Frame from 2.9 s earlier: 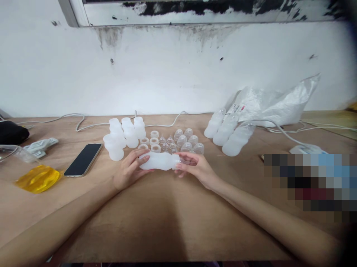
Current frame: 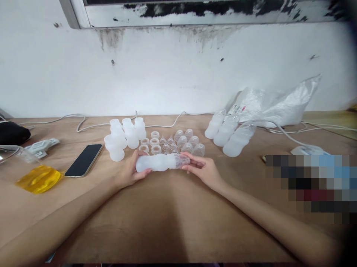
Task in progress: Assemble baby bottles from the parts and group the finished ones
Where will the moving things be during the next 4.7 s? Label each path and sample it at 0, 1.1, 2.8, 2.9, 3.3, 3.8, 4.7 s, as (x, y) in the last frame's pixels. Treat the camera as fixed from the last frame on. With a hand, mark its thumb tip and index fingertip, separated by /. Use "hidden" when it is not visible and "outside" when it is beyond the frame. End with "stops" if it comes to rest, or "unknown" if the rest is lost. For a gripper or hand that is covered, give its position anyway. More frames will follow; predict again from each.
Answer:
frosted baby bottle with nipple: (156, 162) (157, 167) hidden (253, 153) stops
clear dome bottle cap: (182, 161) (182, 166) hidden (271, 139) (268, 139) stops
left hand: (149, 169)/(146, 157) (152, 172)/(148, 160) (158, 178)/(162, 171) (159, 184)/(165, 173) (158, 198)/(166, 172) (158, 198)/(169, 171) unknown

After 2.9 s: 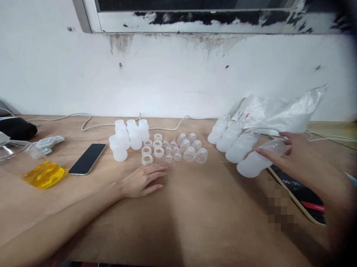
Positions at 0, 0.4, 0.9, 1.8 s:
left hand: (161, 186)/(167, 176) (159, 201)/(169, 175) (160, 201)/(171, 174) unknown
right hand: (258, 147)/(279, 135) (172, 193)/(165, 167) (170, 193)/(165, 170) unknown

